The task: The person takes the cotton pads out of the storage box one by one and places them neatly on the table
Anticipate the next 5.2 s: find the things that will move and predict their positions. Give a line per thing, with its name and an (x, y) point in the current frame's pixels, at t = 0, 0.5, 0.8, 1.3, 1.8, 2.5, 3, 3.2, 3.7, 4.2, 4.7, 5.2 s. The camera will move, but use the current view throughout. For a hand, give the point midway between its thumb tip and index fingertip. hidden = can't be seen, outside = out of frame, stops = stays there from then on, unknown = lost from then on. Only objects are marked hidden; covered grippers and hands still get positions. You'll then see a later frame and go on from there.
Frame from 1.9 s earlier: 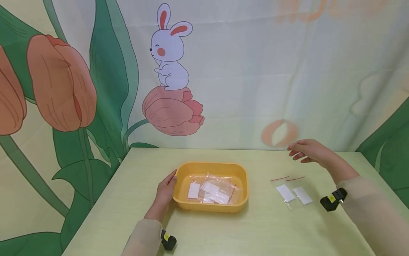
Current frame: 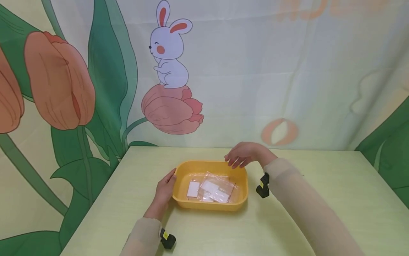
clear zip bag with white cotton pad: (219, 188) (219, 188) (219, 188) (219, 188) (219, 189) (218, 187) (217, 185) (216, 183) (219, 177) (222, 169) (227, 167) (236, 171)
right hand: (219, 157) (211, 161) (210, 164) (211, 171) (214, 174) (211, 173) (208, 169) (208, 166) (211, 160) (215, 155) (223, 151) (234, 155)

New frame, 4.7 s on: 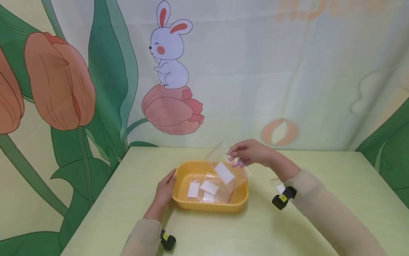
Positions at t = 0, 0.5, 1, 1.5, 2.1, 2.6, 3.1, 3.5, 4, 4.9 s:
clear zip bag with white cotton pad: (228, 167) (237, 171) (256, 177) (272, 185) (290, 195) (298, 202) (306, 206) stops
right hand: (223, 152) (234, 155) (249, 162) (263, 169) (276, 177) (284, 182) (290, 186) (294, 188) (295, 191) (296, 192)

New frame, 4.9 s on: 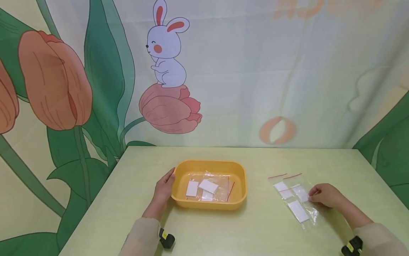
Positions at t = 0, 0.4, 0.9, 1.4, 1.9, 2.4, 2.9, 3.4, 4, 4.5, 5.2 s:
right hand: (294, 190) (294, 190) (293, 181) (283, 163) (266, 154) (249, 151) (235, 148) (221, 151) (211, 157) (209, 164) (208, 170)

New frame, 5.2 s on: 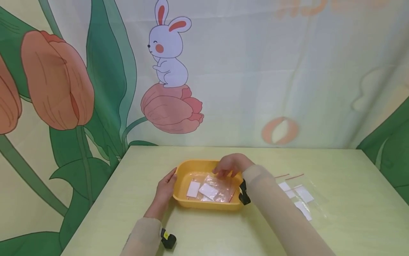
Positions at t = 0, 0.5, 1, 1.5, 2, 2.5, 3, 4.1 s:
clear zip bag with white cotton pad: (216, 188) (215, 189) (214, 191) (214, 189) (216, 184) (217, 176) (225, 172) (269, 179)
right hand: (210, 170) (211, 173) (208, 176) (207, 174) (208, 167) (208, 159) (215, 155) (258, 161)

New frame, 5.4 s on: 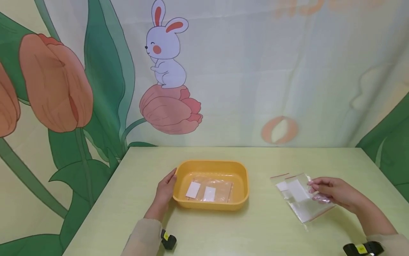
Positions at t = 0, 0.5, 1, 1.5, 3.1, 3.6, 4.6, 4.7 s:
clear zip bag with white cotton pad: (309, 199) (314, 204) (319, 209) (322, 213) stops

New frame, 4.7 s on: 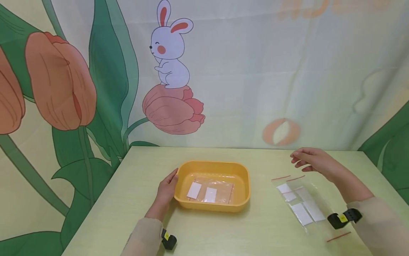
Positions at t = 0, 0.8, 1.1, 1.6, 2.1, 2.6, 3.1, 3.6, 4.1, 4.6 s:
right hand: (277, 153) (246, 149) (238, 148) (229, 149) (219, 153) (211, 158) (207, 163) (207, 168) (208, 172) (209, 174)

